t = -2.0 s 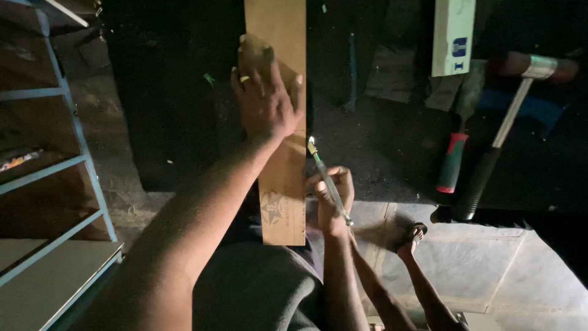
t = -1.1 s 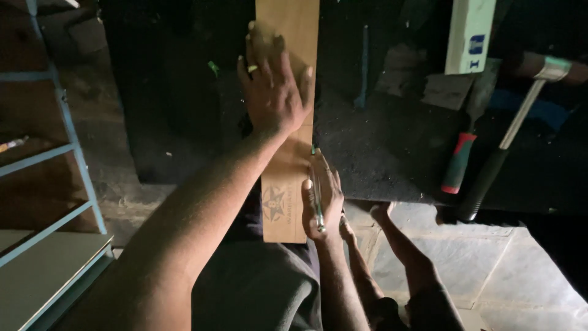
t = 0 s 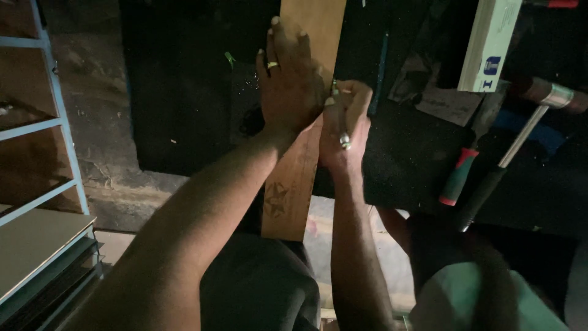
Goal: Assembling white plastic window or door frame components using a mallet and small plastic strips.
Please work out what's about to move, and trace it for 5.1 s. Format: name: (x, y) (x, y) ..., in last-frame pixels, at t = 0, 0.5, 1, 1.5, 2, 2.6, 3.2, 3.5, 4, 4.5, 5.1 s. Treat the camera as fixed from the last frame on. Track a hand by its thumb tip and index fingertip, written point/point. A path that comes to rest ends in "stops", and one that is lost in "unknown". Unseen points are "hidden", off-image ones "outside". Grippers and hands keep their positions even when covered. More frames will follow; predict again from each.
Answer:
long wooden ruler: (309, 41) (312, 49) (306, 52) (305, 57) (307, 38) (315, 29) (325, 14) (324, 7) outside (219, 26) outside
pen-shaped glass cutter: (341, 118) (346, 114) (338, 140) (331, 184) (338, 196) (341, 195) (344, 169) (384, 164) (385, 148) (396, 161) (411, 201)
small square glass pane: hidden hidden hidden hidden hidden hidden hidden hidden hidden (314, 112) (315, 87)
left hand: (319, 69)/(300, 33) (318, 68)/(303, 34) (315, 67)/(300, 35) (314, 66)/(300, 37) (317, 65)/(304, 35) (322, 64)/(308, 29) (327, 68)/(312, 35) (353, 85)/(307, 36) (327, 178)/(298, 135) (216, 169)/(151, 135) (316, 129)/(298, 66)
right hand: (335, 102)/(348, 89) (336, 96)/(342, 88) (328, 120)/(335, 121) (324, 169)/(331, 166) (331, 183)/(332, 175) (335, 191)/(337, 170) (339, 160)/(347, 146) (377, 158)/(394, 150) (375, 150)/(392, 131) (386, 165)/(396, 149) (392, 203)/(391, 194)

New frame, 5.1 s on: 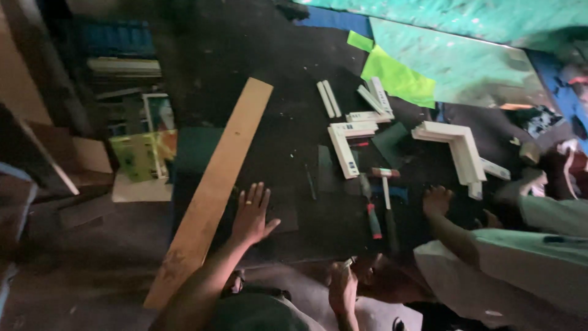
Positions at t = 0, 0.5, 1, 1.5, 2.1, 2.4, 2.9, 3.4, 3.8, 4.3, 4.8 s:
pen-shaped glass cutter: (347, 265) outside (298, 298) (295, 298) (301, 288) (303, 283) (303, 286) (301, 288) (303, 280) stops
small square glass pane: (274, 210) (280, 245) (275, 254) (271, 254) (269, 256) (268, 255) (267, 255) (267, 255) (266, 255) (268, 262) (267, 264)
left hand: (278, 220)/(266, 189) (288, 275)/(287, 229) (290, 288)/(289, 238) (292, 285)/(285, 237) (293, 282)/(282, 235) (290, 281)/(280, 235) (292, 283)/(278, 235) (292, 282)/(279, 234) (286, 286)/(282, 237) (286, 288)/(282, 245) (284, 291)/(283, 246)
right hand: (337, 271)/(334, 265) outside (304, 299)/(299, 292) (298, 295)/(294, 291) (304, 282)/(297, 284) (304, 276)/(297, 280) (305, 283)/(300, 284) (306, 285)/(301, 288) (309, 280)/(302, 279) (305, 279)/(299, 282) (310, 279)/(304, 282)

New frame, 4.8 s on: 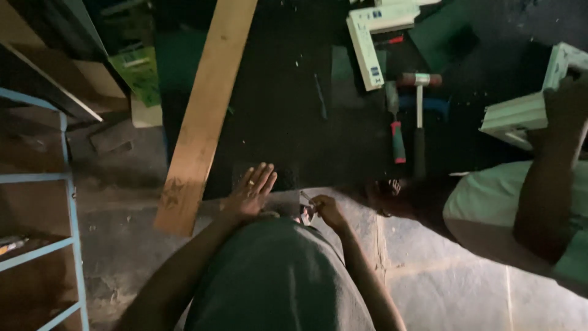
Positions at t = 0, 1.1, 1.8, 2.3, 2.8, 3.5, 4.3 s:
pen-shaped glass cutter: (310, 200) (348, 181) (322, 191) (315, 190) (311, 193) stops
small square glass pane: (266, 188) (272, 171) (271, 160) (273, 157) (273, 156) (279, 153) (269, 151)
left hand: (278, 216)/(274, 172) (285, 202)/(272, 145) (288, 185)/(280, 138) (289, 185)/(285, 137) (295, 171)/(283, 138) (293, 150)/(290, 141) (289, 148)/(282, 139)
right hand: (315, 200)/(309, 203) (356, 188)/(354, 182) (328, 206)/(334, 204) (316, 205)/(323, 203) (323, 164)/(327, 164) (311, 124)/(318, 125) (306, 119)/(309, 118)

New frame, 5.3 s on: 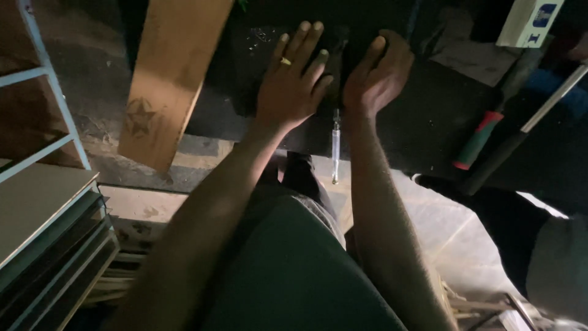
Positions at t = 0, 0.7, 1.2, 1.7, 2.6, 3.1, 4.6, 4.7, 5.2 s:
pen-shaped glass cutter: (335, 147) (335, 147) (335, 147) (335, 147) (335, 147) (326, 147) (486, 186) stops
small square glass pane: (287, 72) (295, 87) (281, 85) (282, 84) (274, 80) (281, 90) (283, 101) (280, 107) (280, 106)
narrow glass offcut: (342, 60) (385, 65) (387, 118) hidden hidden hidden hidden hidden hidden
white L-shaped plastic frame corner: (533, 18) (533, 18) (533, 18) (533, 18) (533, 18) (533, 18) outside outside (304, 37)
left hand: (330, 76)/(322, 51) (327, 110)/(330, 70) (309, 108)/(314, 65) (304, 105)/(309, 60) (299, 100)/(301, 61) (304, 106)/(309, 68) (287, 136)/(298, 86) (303, 140)/(301, 77) (298, 134)/(281, 88)
right hand: (386, 43)/(383, 35) (373, 90)/(389, 86) (378, 145)/(393, 140) (354, 194)/(362, 187) (305, 170)/(312, 154) (326, 176)/(318, 167) outside outside (357, 94)/(376, 63)

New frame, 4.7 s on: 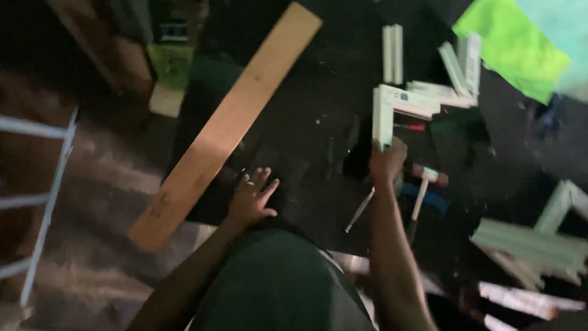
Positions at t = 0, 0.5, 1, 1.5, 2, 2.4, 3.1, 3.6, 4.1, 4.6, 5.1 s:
small square glass pane: (264, 193) (263, 194) (259, 197) (267, 199) (263, 205) (283, 211) (324, 170) (314, 159) (312, 163) (307, 167) (310, 167)
white L-shaped plastic frame corner: (385, 97) (280, 150) (285, 165) (283, 165) (280, 162) (271, 181) (277, 182) (274, 188) (271, 189) stops
left hand: (277, 215)/(278, 178) (274, 214)/(265, 184) (265, 206)/(264, 160) (278, 193)/(259, 170) (264, 199)/(254, 188) (276, 206)/(273, 194) (284, 174)/(268, 169) (279, 180)/(264, 159) (280, 183)/(257, 168) stops
right hand: (374, 140)/(387, 137) (310, 187)/(319, 171) (323, 185)/(328, 169) (320, 182)/(328, 168) (318, 185)/(324, 167) (313, 209)/(316, 190) (348, 163)/(346, 161) (327, 151)/(329, 154) (321, 156)/(332, 162) (319, 168)/(337, 151) (294, 195)/(293, 160)

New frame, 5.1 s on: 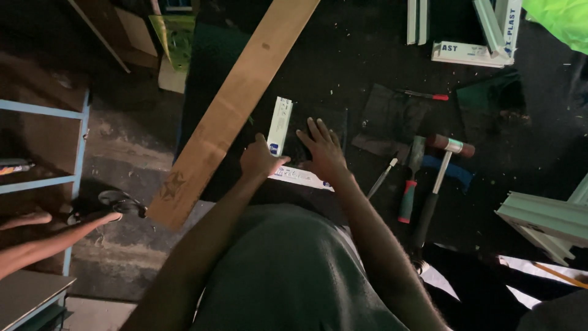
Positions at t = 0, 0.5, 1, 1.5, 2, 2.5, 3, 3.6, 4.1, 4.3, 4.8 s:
white plastic glazing strip: (412, 21) (412, 21) (412, 21) (412, 21) (412, 21) (398, 19) (402, 116) (388, 172) (312, 131) (300, 130) (307, 130)
left hand: (287, 161)/(262, 143) (287, 160)/(262, 142) (287, 160)/(260, 138) (289, 158)/(262, 140) (289, 154)/(261, 131) (288, 161)/(262, 141) (289, 160)/(261, 141) (288, 160)/(256, 135) (286, 146)/(265, 146) stops
right hand: (301, 169)/(298, 132) (299, 170)/(296, 132) (310, 162)/(317, 136) (373, 144)/(385, 131) (389, 26)/(415, 1) (387, 49)/(399, 48) (379, 125)/(376, 123) (388, 165)/(388, 150) (322, 140)/(318, 112) (304, 140)/(302, 123) (304, 144)/(317, 126)

